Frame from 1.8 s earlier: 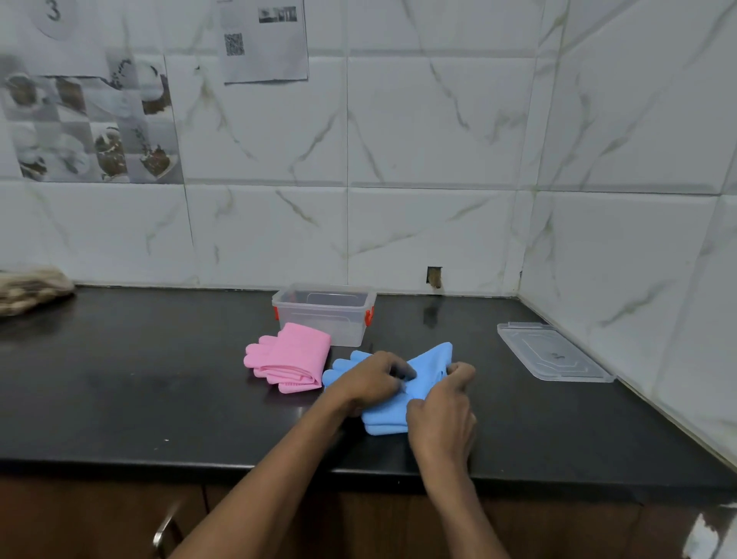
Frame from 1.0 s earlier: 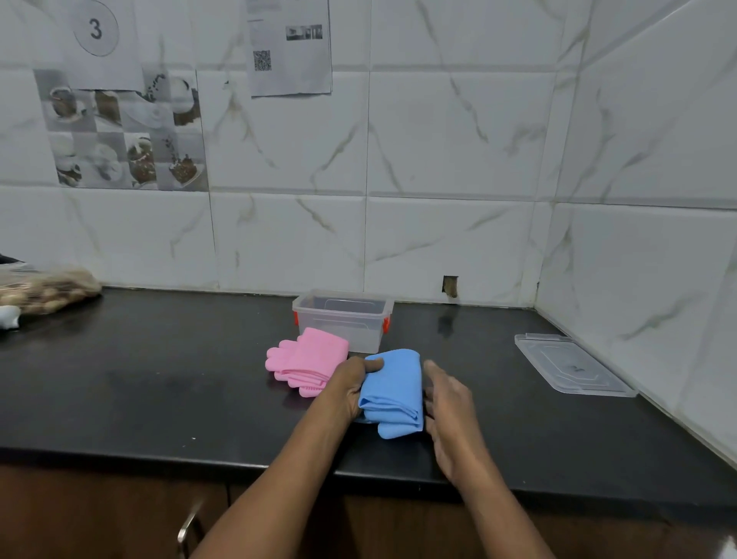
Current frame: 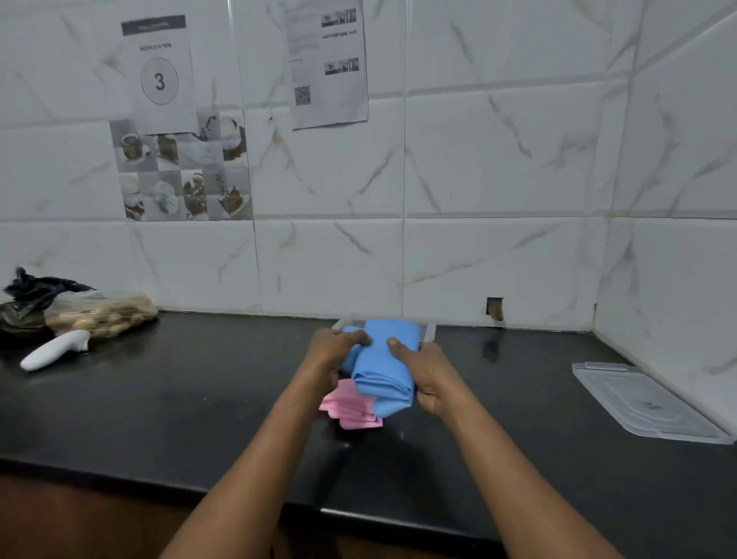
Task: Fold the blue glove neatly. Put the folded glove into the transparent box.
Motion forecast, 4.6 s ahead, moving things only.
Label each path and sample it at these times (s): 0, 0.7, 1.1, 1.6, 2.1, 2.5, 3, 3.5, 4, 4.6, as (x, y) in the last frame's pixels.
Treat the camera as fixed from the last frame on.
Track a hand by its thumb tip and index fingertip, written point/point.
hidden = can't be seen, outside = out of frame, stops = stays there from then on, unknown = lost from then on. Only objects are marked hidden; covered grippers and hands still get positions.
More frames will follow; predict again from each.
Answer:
blue rubber glove: (383, 364) (352, 371) (352, 373) (350, 371) (346, 377) (353, 369) (355, 375) (355, 375) (355, 375) (336, 374)
transparent box with red latches: (386, 330) (386, 330) (386, 330) (386, 330) (386, 330) (378, 341) (404, 331) (484, 380) (486, 405) (487, 405)
left hand: (372, 343)/(363, 340) (339, 352)/(346, 334) (346, 353)/(350, 337) (342, 362)/(354, 346) (342, 363)/(353, 350) (360, 368)/(367, 361) (358, 327)/(359, 358) (422, 361)/(416, 373) (424, 366)/(412, 386) (399, 350)/(395, 370)
right hand: (388, 341)/(390, 347) (368, 359)/(376, 362) (370, 363)/(374, 348) (353, 378)/(353, 358) (354, 368)/(355, 354) (403, 351)/(398, 331) (442, 331)/(430, 330) (541, 383)/(532, 390) (524, 413)/(515, 396) (528, 393)/(517, 393)

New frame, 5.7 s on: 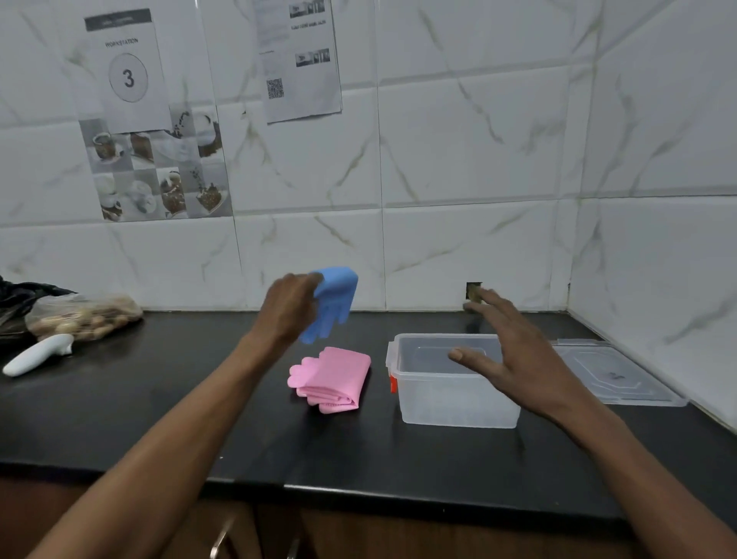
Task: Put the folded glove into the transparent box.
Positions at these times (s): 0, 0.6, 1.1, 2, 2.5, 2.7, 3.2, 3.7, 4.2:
blue rubber glove: (330, 300) (440, 292) (457, 338) (461, 391) (464, 396) (463, 399) (459, 393) stops
left hand: (306, 295)/(313, 287) (421, 266)/(426, 275) (435, 341)/(433, 334) (434, 334)/(431, 328) (454, 392)/(451, 372) (454, 391)/(455, 368) (431, 380)/(442, 370) (430, 384)/(428, 378) (422, 378)/(435, 371)
right hand: (451, 352)/(460, 302) (453, 286)/(457, 286) (495, 323)/(486, 324) (476, 370)/(468, 364) (485, 379)/(480, 377) (476, 380)/(476, 377) (491, 377)/(466, 371) (481, 387)/(478, 379) (456, 379)/(468, 374)

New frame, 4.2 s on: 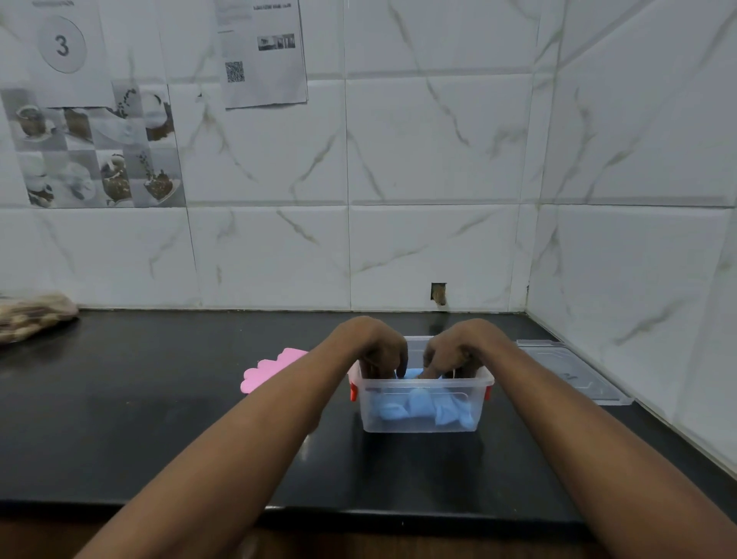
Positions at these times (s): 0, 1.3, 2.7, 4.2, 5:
pink rubber glove: (272, 369) (264, 376) (328, 313) (420, 370) (421, 378)
left hand: (385, 383)/(398, 374) (258, 376)/(253, 372) (320, 305)/(324, 303) (382, 342)/(384, 354) (395, 362)/(407, 347)
right hand: (419, 383)/(431, 377) (293, 395)/(322, 372) (335, 322)/(348, 301) (439, 338)/(438, 347) (430, 361)/(418, 342)

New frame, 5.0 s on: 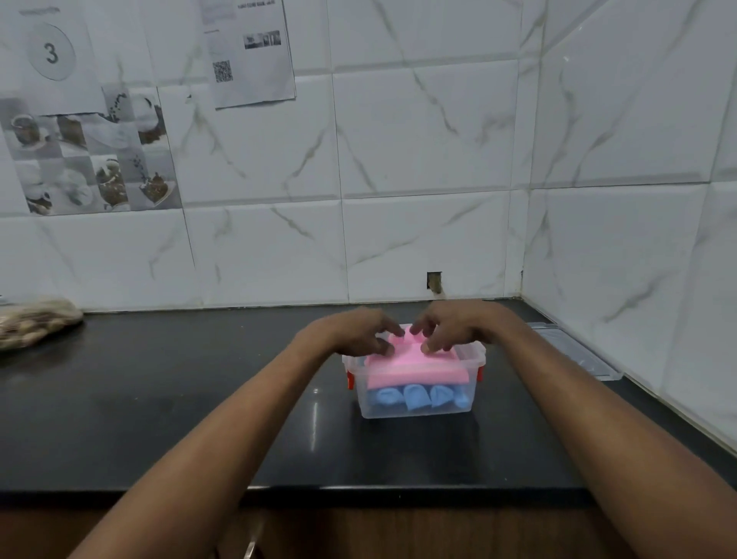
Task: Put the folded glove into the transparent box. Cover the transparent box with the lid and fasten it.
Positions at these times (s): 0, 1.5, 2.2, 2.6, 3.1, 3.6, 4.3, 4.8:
blue rubber glove: (417, 396) (417, 396) (384, 387) stops
pink rubber glove: (413, 361) (413, 360) (384, 354) stops
transparent box with red latches: (415, 376) (415, 376) (383, 361) stops
transparent plastic lid: (572, 352) (572, 352) (572, 352) (572, 352) (557, 349) (494, 277) (403, 281) (382, 328)
left hand: (390, 348)/(401, 333) (369, 324)/(369, 309) (333, 332)/(345, 327) (284, 323)/(311, 342) (471, 347)/(477, 368) (439, 294)/(439, 245) (347, 263)/(341, 275) (329, 310)/(325, 317)
right hand: (423, 345)/(412, 329) (442, 314)/(431, 311) (436, 332)/(421, 331) (477, 326)/(491, 325) (548, 369)/(543, 362) (554, 304)/(557, 310) (458, 279)/(463, 284) (442, 327)/(438, 331)

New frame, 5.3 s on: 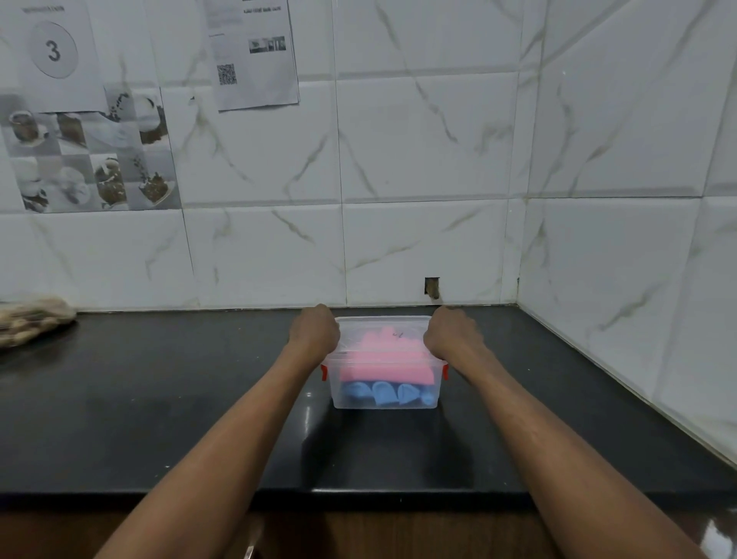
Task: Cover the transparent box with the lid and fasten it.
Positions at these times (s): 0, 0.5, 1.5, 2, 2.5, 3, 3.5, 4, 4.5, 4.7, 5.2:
left hand: (329, 324)/(321, 327) (325, 331)/(337, 313) (388, 329)/(375, 315) (437, 345)/(420, 313) (447, 358)/(429, 318) (449, 367)/(425, 312) (449, 367)/(424, 311) (446, 368)/(433, 321) (339, 334)/(332, 361) (342, 334)/(334, 362) (336, 340)/(344, 342)
right hand: (439, 332)/(436, 336) (440, 342)/(435, 350) (389, 323)/(413, 312) (450, 327)/(438, 353) (439, 326)/(438, 355) (444, 347)/(445, 349) (445, 351)/(444, 350) (435, 346)/(436, 344) (332, 312)/(353, 297) (333, 329)/(355, 313) (339, 332)/(356, 314)

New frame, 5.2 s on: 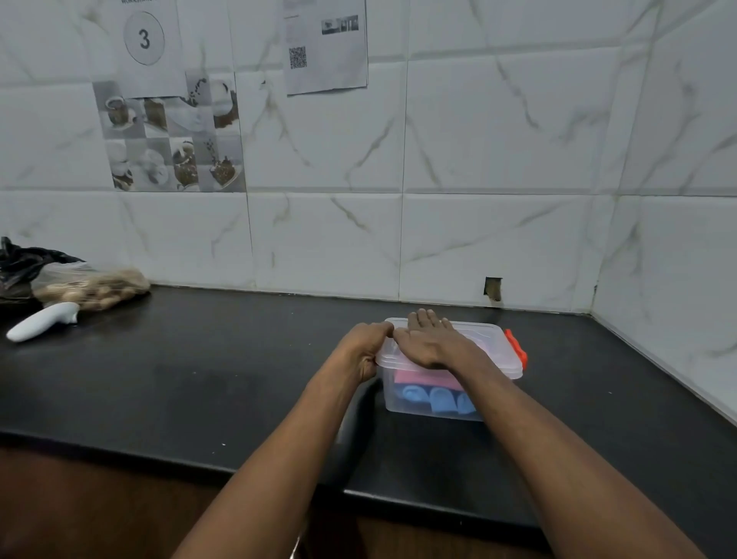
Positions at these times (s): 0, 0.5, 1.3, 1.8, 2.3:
blue rubber glove: (439, 400) (439, 400) (442, 399) (441, 346) (438, 322)
pink rubber glove: (433, 371) (433, 371) (444, 363) (443, 318) (439, 297)
transparent box with red latches: (444, 378) (444, 378) (444, 376) (442, 328) (438, 301)
transparent plastic lid: (450, 347) (450, 346) (446, 347) (445, 304) (439, 281)
left hand: (392, 336)/(401, 339) (387, 338)/(397, 341) (410, 375)/(395, 333) (413, 326)/(404, 303) (414, 297)/(406, 276)
right hand: (397, 328)/(414, 311) (398, 328)/(414, 311) (498, 386)/(493, 355) (480, 325)/(477, 312) (471, 296)/(469, 288)

